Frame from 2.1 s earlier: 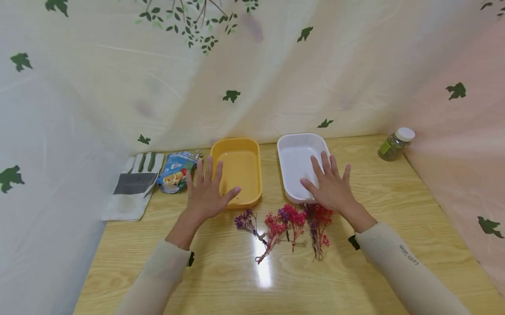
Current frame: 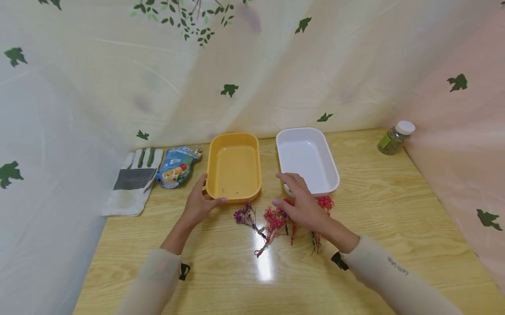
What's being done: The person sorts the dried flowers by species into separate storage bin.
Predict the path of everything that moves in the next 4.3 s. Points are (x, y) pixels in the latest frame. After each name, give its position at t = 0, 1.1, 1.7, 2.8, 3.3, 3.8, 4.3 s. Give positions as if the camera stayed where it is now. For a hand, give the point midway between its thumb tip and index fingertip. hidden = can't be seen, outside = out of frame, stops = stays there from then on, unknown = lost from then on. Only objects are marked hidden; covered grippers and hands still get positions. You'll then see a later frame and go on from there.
purple dried flower sprig: (247, 217) (247, 217) (246, 223) (245, 190) (245, 181) (242, 170) (245, 172)
red dried flower sprig: (273, 223) hidden hidden (253, 211) (251, 209) (252, 203) (253, 204)
right hand: (275, 187) (250, 222) (257, 233) (252, 204) (251, 196) (249, 185) (251, 186)

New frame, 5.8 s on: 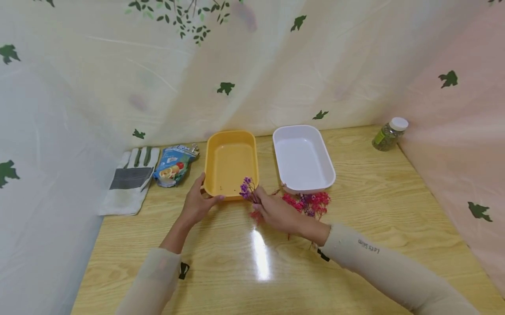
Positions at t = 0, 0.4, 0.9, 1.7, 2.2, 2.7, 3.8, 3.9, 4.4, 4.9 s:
purple dried flower sprig: (248, 190) (249, 191) (244, 179) (227, 155) (219, 151) (221, 156) hidden hidden (229, 167) (229, 167)
red dried flower sprig: (259, 213) (270, 190) (267, 206) stops
right hand: (255, 205) (255, 206) (250, 194) (232, 168) (226, 161) (228, 166) (217, 168) (221, 173) (275, 193) (288, 205)

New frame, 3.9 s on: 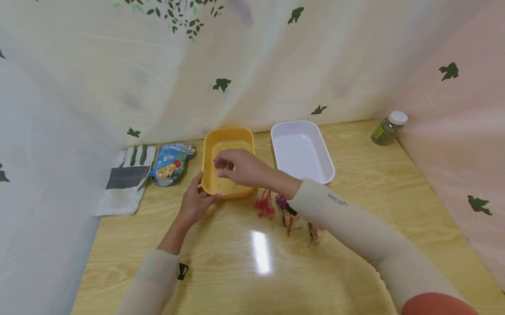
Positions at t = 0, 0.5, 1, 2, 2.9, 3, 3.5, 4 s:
small purple dried flower sprig: (282, 205) (282, 205) (282, 205) (279, 207) (280, 195) (279, 190) (271, 166) (244, 152)
right hand: (218, 172) (273, 192) (286, 203) (283, 213) (282, 198) (282, 194) (271, 169) (246, 154)

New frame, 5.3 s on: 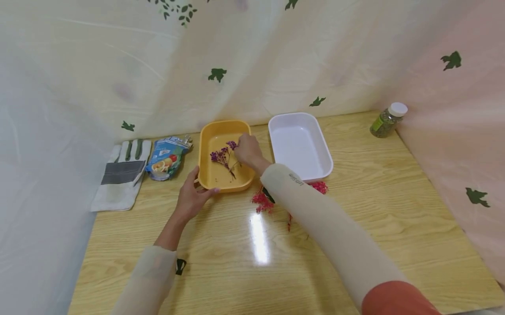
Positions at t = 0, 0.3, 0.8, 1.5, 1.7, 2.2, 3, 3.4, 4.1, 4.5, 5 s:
small purple dried flower sprig: (234, 147) (234, 146) (240, 158) stops
long purple dried flower sprig: (309, 207) (309, 207) (309, 207) (309, 207) (309, 207) (309, 207) (309, 203) (308, 200) (308, 191) (308, 190) (300, 199)
red dried flower sprig: (320, 187) (320, 187) (320, 187) (320, 187) (320, 187) (320, 187) (320, 187) (319, 194) (318, 193) (316, 198) (314, 199)
right hand: (241, 151) (239, 151) (233, 148) (270, 157) (292, 180) (311, 212) (309, 220) (313, 216) (315, 207) (314, 205) (312, 210)

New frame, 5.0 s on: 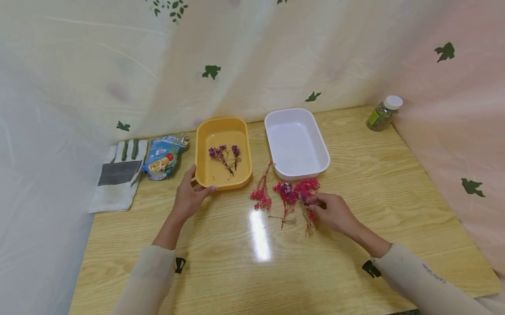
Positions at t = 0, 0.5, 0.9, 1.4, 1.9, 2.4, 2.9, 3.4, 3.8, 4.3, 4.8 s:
long purple dried flower sprig: (296, 194) (293, 198) (290, 198) (290, 186) (283, 193) (263, 169) (217, 149) (212, 156) (216, 166) stops
red dried flower sprig: (308, 192) (303, 198) (299, 200) stops
right hand: (310, 206) (308, 205) (307, 205) (307, 192) (301, 195) (282, 172) (237, 153) (227, 162) (226, 163) (261, 163) (308, 180)

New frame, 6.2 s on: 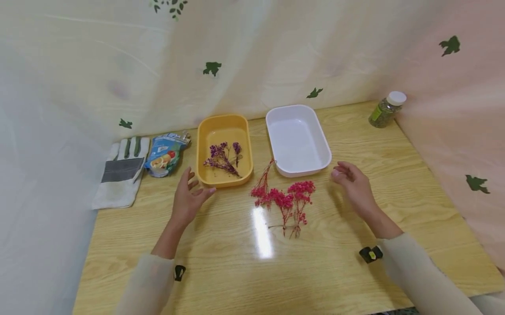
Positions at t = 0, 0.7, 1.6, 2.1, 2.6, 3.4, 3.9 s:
red dried flower sprig: (262, 190) (262, 190) (262, 190) (262, 190) (262, 186) (260, 184) (267, 170)
left hand: (203, 176) (200, 187) (220, 192) (252, 191) (266, 190) (260, 189) (268, 175)
right hand: (336, 166) (334, 151) (328, 152) stops

